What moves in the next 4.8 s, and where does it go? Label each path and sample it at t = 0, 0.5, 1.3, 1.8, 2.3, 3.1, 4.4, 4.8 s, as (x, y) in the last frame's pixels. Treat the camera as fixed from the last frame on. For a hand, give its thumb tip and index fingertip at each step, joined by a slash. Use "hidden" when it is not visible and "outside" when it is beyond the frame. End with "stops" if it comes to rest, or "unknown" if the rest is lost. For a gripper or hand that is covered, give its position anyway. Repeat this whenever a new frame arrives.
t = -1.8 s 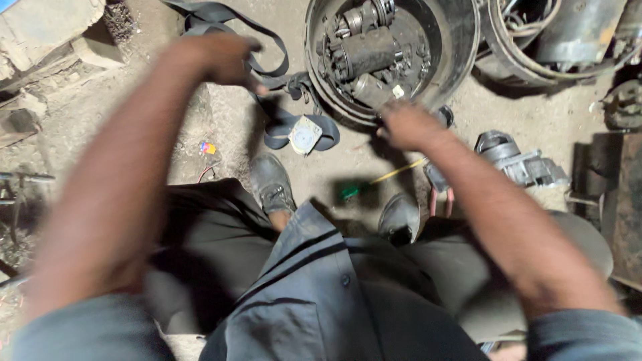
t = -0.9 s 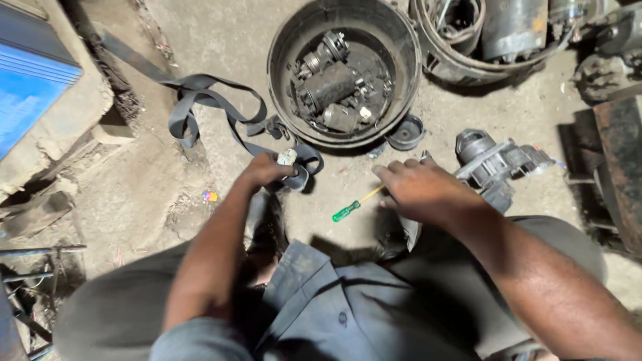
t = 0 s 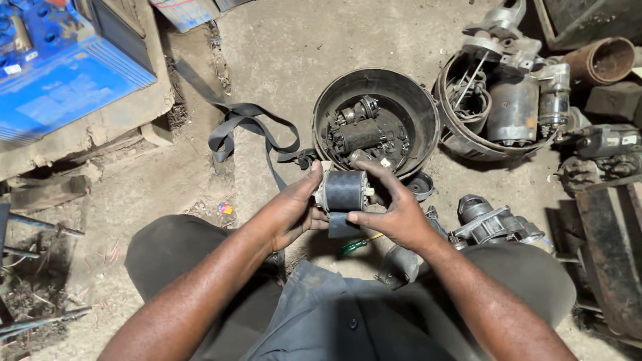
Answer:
seat belt retractor with dark strap: (344, 191) (348, 194) (348, 165) (366, 122) (393, 121) (385, 158) (369, 159) (379, 154)
left hand: (313, 162)/(342, 180) (320, 176)/(336, 195) (313, 155)/(321, 153) (378, 252)/(375, 251) (364, 219)/(364, 217) (365, 150)/(370, 140) (336, 115)/(329, 87) (354, 154)/(356, 122)
right hand: (349, 221)/(357, 163) (359, 213)/(364, 173) (362, 195)/(383, 143) (373, 156)/(393, 120) (394, 158)/(408, 123) (377, 181)/(398, 137) (380, 185)/(393, 137) (394, 175)/(405, 130)

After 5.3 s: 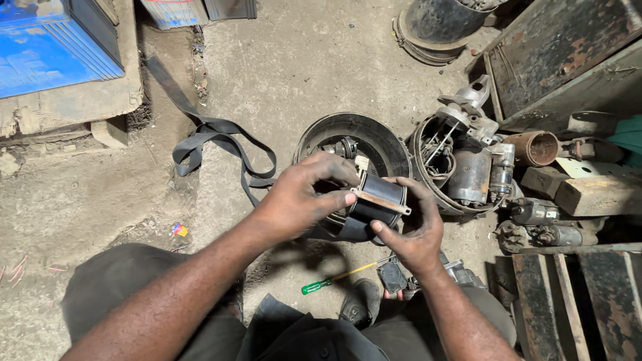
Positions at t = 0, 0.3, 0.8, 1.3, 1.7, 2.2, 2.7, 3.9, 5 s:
seat belt retractor with dark strap: (377, 198) (377, 196) (369, 191) (361, 191) (361, 191) (364, 193) (381, 199) (378, 199) (375, 194)
thin rusty metal bar: (380, 202) (379, 204) (374, 194) (363, 191) (362, 191) (366, 192) (388, 207) (381, 203) (381, 206)
left hand: (354, 199)/(355, 181) (350, 196)/(354, 162) (353, 228)/(336, 124) (327, 243)/(351, 223) (331, 263)/(346, 232) (344, 263)/(354, 231) (355, 215)/(358, 167) (350, 200)/(354, 187) (360, 201)/(348, 158)
right hand: (373, 224)/(400, 179) (370, 224)/(401, 179) (367, 216)/(394, 173) (361, 216)/(385, 174) (361, 217)/(384, 175) (365, 218)/(387, 176) (376, 228)/(395, 180) (372, 225)/(392, 180) (393, 226)/(394, 173)

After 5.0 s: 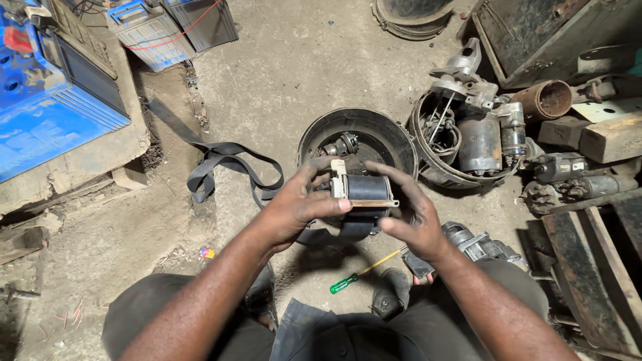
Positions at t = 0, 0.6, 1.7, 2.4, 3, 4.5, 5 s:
seat belt retractor with dark strap: (363, 193) (370, 192) (351, 191) (357, 189) (353, 198) (331, 191) (330, 187)
pliers with pink-red handles: (422, 277) (422, 277) (422, 277) (422, 277) (422, 277) (422, 277) (395, 264)
thin rusty metal bar: (371, 204) (385, 205) (352, 168) (358, 166) (364, 211) (341, 208) (341, 195)
left hand: (346, 204)/(334, 161) (371, 219)/(335, 168) (322, 165)/(344, 183) (315, 163)/(339, 182) (327, 160)/(345, 170) (303, 153)/(322, 152) (297, 154)/(323, 157)
right hand: (383, 223)/(378, 168) (416, 182)/(380, 163) (376, 190)/(370, 173) (388, 185)/(369, 171) (388, 204)/(363, 165) (401, 262)/(402, 249) (411, 259)/(424, 265)

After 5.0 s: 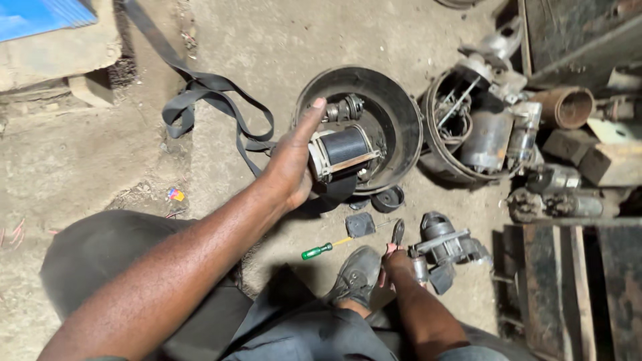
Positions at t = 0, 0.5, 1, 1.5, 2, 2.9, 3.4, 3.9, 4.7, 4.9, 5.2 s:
seat belt retractor with dark strap: (342, 150) (340, 153) (361, 149) (364, 149) (372, 156) (366, 161) (356, 160) (351, 170) (399, 162) (428, 124) (419, 145)
pliers with pink-red handles: (393, 247) (385, 265) (421, 229) outside (282, 333) (384, 255) (394, 229) (342, 257) (342, 263) stops
thin rusty metal bar: (352, 162) (344, 146) (374, 161) (379, 161) (385, 165) (376, 160) (367, 158) (352, 163) (409, 142) (440, 97) (430, 117)
left hand: (317, 102)/(341, 116) (298, 105)/(342, 123) (334, 111)/(355, 123) (338, 116)/(357, 130) (343, 121)/(359, 140) (334, 119)/(364, 144) (331, 120)/(358, 140) (332, 108)/(375, 145) (357, 110)/(414, 153) (368, 121)/(368, 137) (408, 125)/(417, 93)
right hand: (388, 244)/(398, 252) (387, 247)/(400, 250) (438, 216)/(429, 224) (427, 294)/(408, 248) (398, 262)/(385, 228) (419, 246)/(413, 210) (410, 230)/(398, 226) (347, 260)/(357, 256) (405, 187)/(418, 130) (441, 148)/(440, 113) (417, 163)/(425, 121)

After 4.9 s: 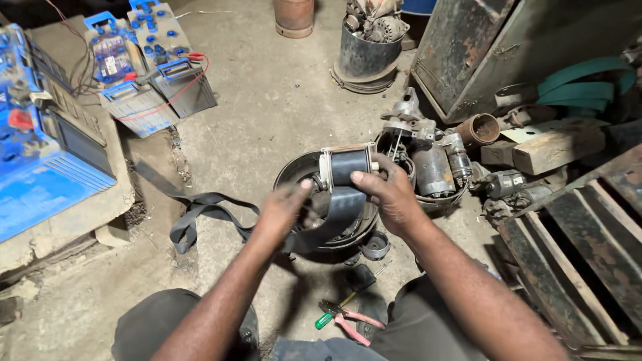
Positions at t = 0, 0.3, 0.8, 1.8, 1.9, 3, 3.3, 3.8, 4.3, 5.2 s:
seat belt retractor with dark strap: (348, 167) (345, 182) (355, 189) (330, 205) (331, 209) (324, 188) (319, 197) (324, 200) (326, 193) (323, 192)
thin rusty metal bar: (348, 148) (344, 162) (352, 175) (324, 189) (327, 193) hidden hidden hidden hidden hidden
left hand: (308, 179)/(316, 190) (328, 171)/(326, 150) (345, 179)/(346, 166) (309, 199)/(306, 184) (304, 212)/(300, 198) (290, 174)/(315, 177) (286, 185)/(329, 199) (297, 205)/(324, 224) (327, 223)/(324, 217) (323, 223)/(323, 210)
right hand: (358, 179)/(356, 158) (348, 194)/(349, 166) (351, 204)/(357, 168) (339, 217)/(336, 197) (341, 217)/(334, 197) (325, 229)/(333, 160) (333, 230)/(331, 161) (340, 176)/(329, 173) (339, 172)/(330, 166) (343, 174)/(329, 168)

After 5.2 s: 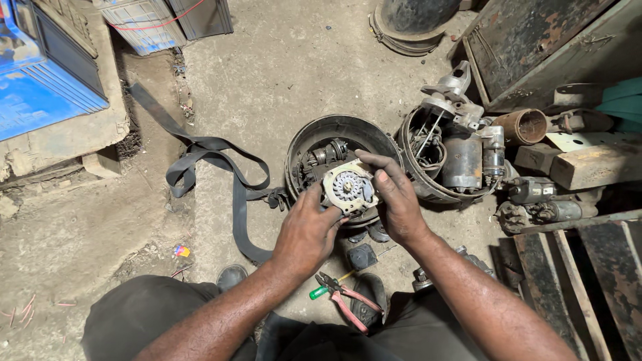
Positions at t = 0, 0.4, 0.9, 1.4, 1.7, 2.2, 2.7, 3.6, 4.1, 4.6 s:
seat belt retractor with dark strap: (350, 188) (351, 196) (365, 206) (366, 198) (369, 194) (363, 198) (357, 197) (354, 197) (368, 200) (370, 205)
left hand: (344, 223)/(345, 207) (323, 192)/(333, 200) (335, 223)/(324, 214) (313, 220)/(312, 176) (370, 252)/(352, 199) (356, 225)/(342, 178) (347, 221)/(343, 179) (355, 227)/(342, 172) (371, 236)/(350, 172) (374, 248)/(350, 176)
right hand: (380, 173)/(362, 158) (377, 205)/(357, 151) (383, 166)/(354, 169) (384, 161)/(358, 171) (386, 158)/(359, 169) (379, 161)/(357, 170) (371, 162)/(352, 172) (377, 162)/(353, 172) (367, 198)/(355, 189) (369, 202)/(354, 190)

